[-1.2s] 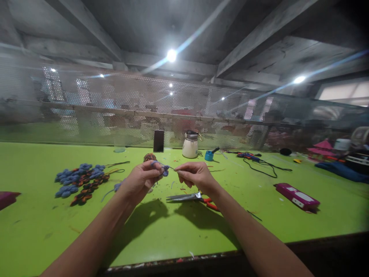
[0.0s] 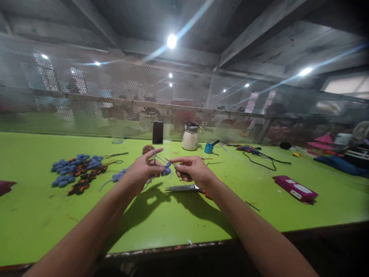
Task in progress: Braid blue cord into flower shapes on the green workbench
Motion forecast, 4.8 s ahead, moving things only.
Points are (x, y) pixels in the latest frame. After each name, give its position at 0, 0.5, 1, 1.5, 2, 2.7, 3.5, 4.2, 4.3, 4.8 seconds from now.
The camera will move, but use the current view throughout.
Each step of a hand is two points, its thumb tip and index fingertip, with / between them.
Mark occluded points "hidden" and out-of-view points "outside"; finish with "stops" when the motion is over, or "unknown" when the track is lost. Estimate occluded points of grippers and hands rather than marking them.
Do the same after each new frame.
left hand: (167, 169)/(163, 151) (169, 175)/(165, 151) (170, 167)/(166, 152) (169, 171)/(166, 154) (169, 171)/(166, 154) (168, 172)/(168, 156) stops

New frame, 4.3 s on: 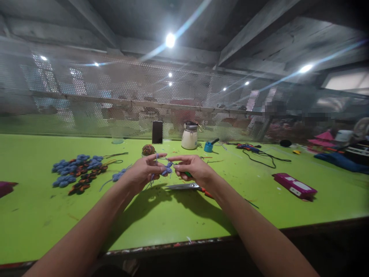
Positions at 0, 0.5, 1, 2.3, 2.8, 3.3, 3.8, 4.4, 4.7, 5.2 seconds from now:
blue yarn flower in progress: (167, 170) (166, 169) (166, 173) (165, 177) (166, 177) (165, 167) (162, 165) (159, 167) (162, 167) (162, 165)
green-handled crochet hook: (182, 171) (177, 164) (177, 169) (179, 175) hidden hidden hidden (173, 167) stops
left hand: (167, 171)/(167, 155) (166, 169)/(169, 156) (166, 171)/(170, 160) (169, 174)/(171, 165) (169, 173)/(170, 165) (167, 168)/(168, 157) (164, 164)/(162, 148) (157, 168)/(156, 163) (162, 166)/(164, 152) (167, 167)/(159, 140)
right hand: (174, 168)/(167, 159) (176, 169)/(169, 163) (182, 173)/(170, 171) (182, 177)/(170, 175) (182, 178)/(170, 174) (172, 171)/(166, 167) (174, 166)/(165, 161) (173, 172)/(163, 165) (173, 170)/(164, 162) (172, 168)/(166, 163)

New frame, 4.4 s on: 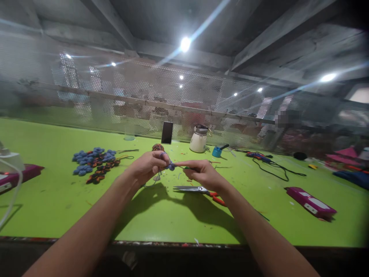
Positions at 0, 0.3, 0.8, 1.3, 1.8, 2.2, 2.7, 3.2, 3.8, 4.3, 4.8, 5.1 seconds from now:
green-handled crochet hook: (184, 168) (184, 166) (186, 166) (188, 173) (187, 172) (187, 173) (187, 170) (191, 162) (189, 162) (186, 167) (190, 173) (189, 172)
left hand: (170, 167)/(169, 162) (174, 166)/(177, 153) (179, 167)/(172, 140) (177, 169)/(178, 156) (180, 168)/(173, 146) (180, 168)/(177, 147) (180, 158)/(174, 146) (177, 160)/(174, 146) (176, 161)/(176, 147) (178, 163)/(180, 153) (179, 165)/(186, 154) (180, 165)/(181, 148)
right hand: (184, 172)/(175, 165) (185, 170)/(176, 162) (184, 169)/(178, 163) (183, 169)/(179, 162) (183, 168)/(178, 163) (183, 170)/(178, 166) (184, 163)/(181, 160) (188, 165)/(185, 161) (190, 165)/(186, 162) (186, 167)/(182, 163) (182, 166)/(183, 165) (182, 164)/(182, 164)

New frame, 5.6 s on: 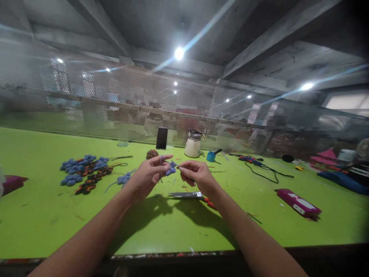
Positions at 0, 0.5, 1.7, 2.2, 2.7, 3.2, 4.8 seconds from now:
blue yarn flower in progress: (171, 169) (170, 169) (171, 173) (171, 172) (172, 173) (175, 169) (176, 176)
green-handled crochet hook: (180, 169) (181, 167) (180, 170) (180, 168) (183, 176) (184, 176) (179, 172)
left hand: (171, 167)/(172, 156) (173, 166)/(173, 161) (175, 169)/(175, 155) (175, 169)/(176, 158) (175, 171)/(177, 158) (176, 170)/(180, 157) (175, 176)/(170, 158)
right hand: (181, 170)/(178, 169) (184, 170)/(180, 170) (182, 172)/(179, 173) (182, 170)/(178, 171) (179, 171)/(174, 162) (179, 167)/(176, 162) (176, 169)/(177, 170)

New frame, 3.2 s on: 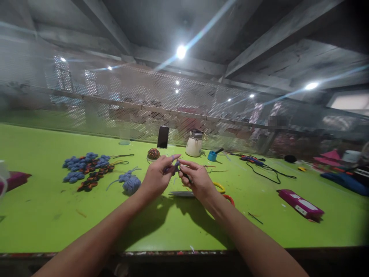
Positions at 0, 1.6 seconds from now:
blue yarn flower in progress: (175, 168) (177, 175)
left hand: (177, 169)/(181, 155) (176, 175)/(171, 157)
right hand: (180, 165)/(177, 161) (177, 167)/(177, 169)

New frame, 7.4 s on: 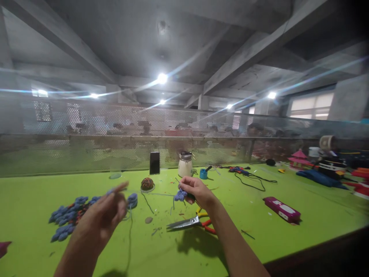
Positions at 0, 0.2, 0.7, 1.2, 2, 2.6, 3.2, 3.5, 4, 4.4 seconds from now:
blue yarn flower in progress: (180, 195) (182, 193) (175, 197) (173, 188) (164, 205) (167, 206) (164, 201) (165, 202) (165, 202) (161, 202)
green-handled crochet hook: (184, 190) (186, 188) (181, 194) (181, 190) (169, 197) (169, 196) (167, 191) (166, 191) (165, 192) (163, 194)
left hand: (122, 196)/(126, 197) (140, 197)/(136, 199) (155, 196)/(155, 194) (161, 184)/(162, 170) (159, 190)/(159, 174) (161, 194)/(160, 184) (162, 192)/(165, 182) (170, 198)/(168, 183) (168, 198)/(168, 189) (165, 199)/(163, 182)
right hand: (181, 185)/(182, 188) (183, 183)/(183, 186) (176, 186)/(177, 190) (176, 179)/(176, 183) (167, 195)/(167, 198) (169, 195)/(168, 198) (167, 194)/(165, 197) (167, 193)/(166, 198) (166, 195)/(165, 198) (165, 198)/(163, 194)

